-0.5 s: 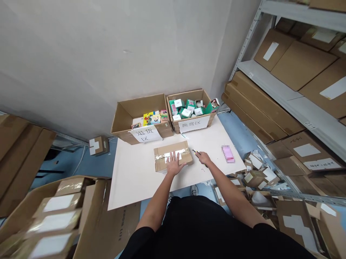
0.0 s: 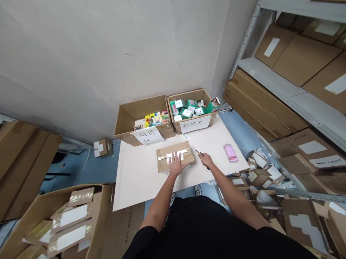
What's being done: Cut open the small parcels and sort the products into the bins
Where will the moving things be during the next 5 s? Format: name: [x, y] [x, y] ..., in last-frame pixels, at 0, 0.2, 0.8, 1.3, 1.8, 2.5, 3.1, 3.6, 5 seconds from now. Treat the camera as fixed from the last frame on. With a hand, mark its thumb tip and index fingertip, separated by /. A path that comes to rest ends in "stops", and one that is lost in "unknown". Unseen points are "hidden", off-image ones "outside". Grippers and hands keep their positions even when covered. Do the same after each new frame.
small taped cardboard parcel: [175, 156] [175, 157] [180, 157] [182, 158] [181, 156] [173, 160] stops
yellow and black utility knife: [202, 158] [197, 159] [196, 142] [196, 163] [201, 144] [195, 156] [195, 152] [191, 154] [184, 156]
left hand: [188, 162]/[180, 153] [185, 158]/[180, 152] [173, 165]/[168, 163] [177, 164]/[176, 157] [179, 161]/[178, 155] [176, 164]/[173, 157] [176, 164]/[172, 157] [176, 164]/[173, 157] [165, 168]/[164, 162]
right hand: [196, 154]/[199, 159] [192, 158]/[196, 160] [191, 144]/[196, 143] [191, 164]/[197, 162] [194, 147]/[200, 145] [189, 152]/[193, 157] [194, 152]/[195, 155] [191, 160]/[190, 156] [184, 147]/[182, 151]

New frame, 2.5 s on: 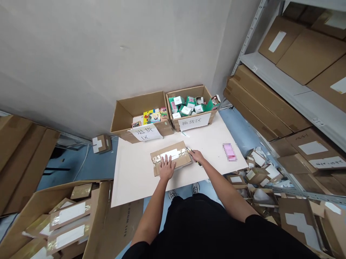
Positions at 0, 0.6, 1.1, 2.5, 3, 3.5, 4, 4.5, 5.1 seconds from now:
small taped cardboard parcel: [171, 158] [171, 157] [171, 158] [169, 157] [157, 159] [151, 163] stops
yellow and black utility knife: [194, 155] [194, 150] [189, 152] [182, 155] [172, 170] [160, 174] [162, 171] [148, 153] [155, 164]
left hand: [174, 163]/[171, 155] [174, 163]/[171, 155] [174, 163]/[171, 155] [163, 166]/[162, 160] [149, 169]/[151, 166] [135, 169]/[134, 163] [153, 173]/[147, 156] [151, 174]/[148, 156] [150, 175]/[147, 156]
right hand: [187, 151]/[191, 156] [192, 151]/[193, 154] [189, 159]/[188, 155] [182, 146]/[180, 149] [169, 158]/[170, 165] [156, 162]/[155, 168] [157, 169]/[158, 162] [148, 156]/[148, 151] [154, 170]/[154, 166]

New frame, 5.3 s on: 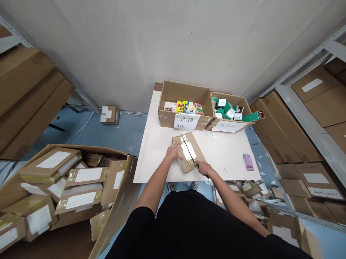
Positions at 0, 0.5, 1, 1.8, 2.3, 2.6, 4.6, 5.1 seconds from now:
yellow and black utility knife: [198, 165] [208, 163] [208, 159] [208, 153] [212, 163] [209, 159] [206, 168] [206, 162]
left hand: [184, 160]/[181, 142] [186, 159]/[181, 143] [185, 156]/[184, 149] [187, 157]/[185, 148] [187, 158]/[186, 149] [188, 158]/[186, 148] [184, 152]/[183, 145] [178, 153]/[177, 153]
right hand: [199, 169]/[196, 167] [202, 163]/[209, 160] unknown

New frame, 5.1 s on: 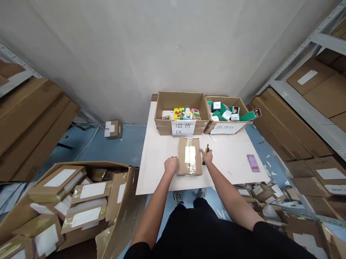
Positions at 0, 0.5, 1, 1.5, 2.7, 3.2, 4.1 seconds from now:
small taped cardboard parcel: [190, 157] [184, 156] [184, 163] [184, 163] [184, 164] [184, 163] [196, 155]
yellow and black utility knife: [208, 167] [207, 162] [210, 166] [204, 162] [219, 176] [227, 161] [227, 161]
left hand: [178, 160]/[178, 160] [182, 167]/[185, 161] [191, 167]/[189, 158] [192, 166]/[189, 157] [186, 166]/[185, 157] [181, 165]/[183, 154] [185, 153]/[185, 157]

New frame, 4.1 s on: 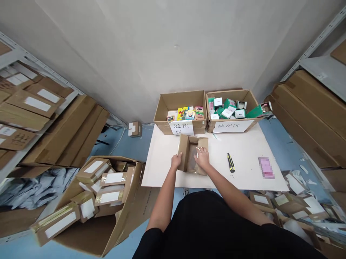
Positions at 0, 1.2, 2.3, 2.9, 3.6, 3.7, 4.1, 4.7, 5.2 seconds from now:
small taped cardboard parcel: [192, 155] [191, 157] [173, 154] [172, 153] [154, 151] stops
translucent white wrapping sheet: [192, 160] [192, 160] [169, 154] [160, 153] [190, 155] [189, 158] [191, 156] [206, 167] [206, 167]
small pink product box: hidden hidden hidden hidden [180, 161] [181, 160] [183, 157] [194, 158] [198, 150]
left hand: [181, 152]/[181, 157] [180, 171]/[179, 157] [161, 169]/[163, 159] [160, 169]/[160, 157] [144, 164]/[145, 158] [146, 164]/[147, 158] [173, 162]/[178, 158] [192, 163]/[190, 159] [194, 153]/[192, 151]
right hand: [195, 155]/[196, 148] [203, 165]/[204, 166] [173, 158]/[173, 147] [167, 151]/[164, 151] [194, 159]/[196, 150] [193, 165]/[194, 157] [199, 162]/[198, 156] [210, 166]/[213, 159] [202, 153]/[203, 148]

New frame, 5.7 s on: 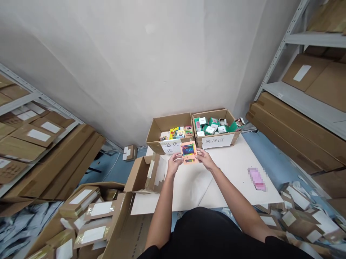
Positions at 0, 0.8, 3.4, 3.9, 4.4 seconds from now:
small taped cardboard parcel: [144, 174] [144, 174] [144, 174] [146, 175] [154, 179]
translucent white wrapping sheet: [197, 186] [197, 186] [198, 181] [154, 165] [146, 178]
small pink product box: [189, 153] [188, 145] [181, 134] stops
left hand: [184, 158]/[181, 153] [183, 149]/[181, 144] [200, 190]/[202, 185] [144, 181]/[141, 175] [150, 195]/[149, 187]
right hand: [194, 155]/[193, 149] [194, 147]/[194, 144] [198, 182]/[198, 184] [156, 171]/[161, 166] [148, 189]/[149, 182]

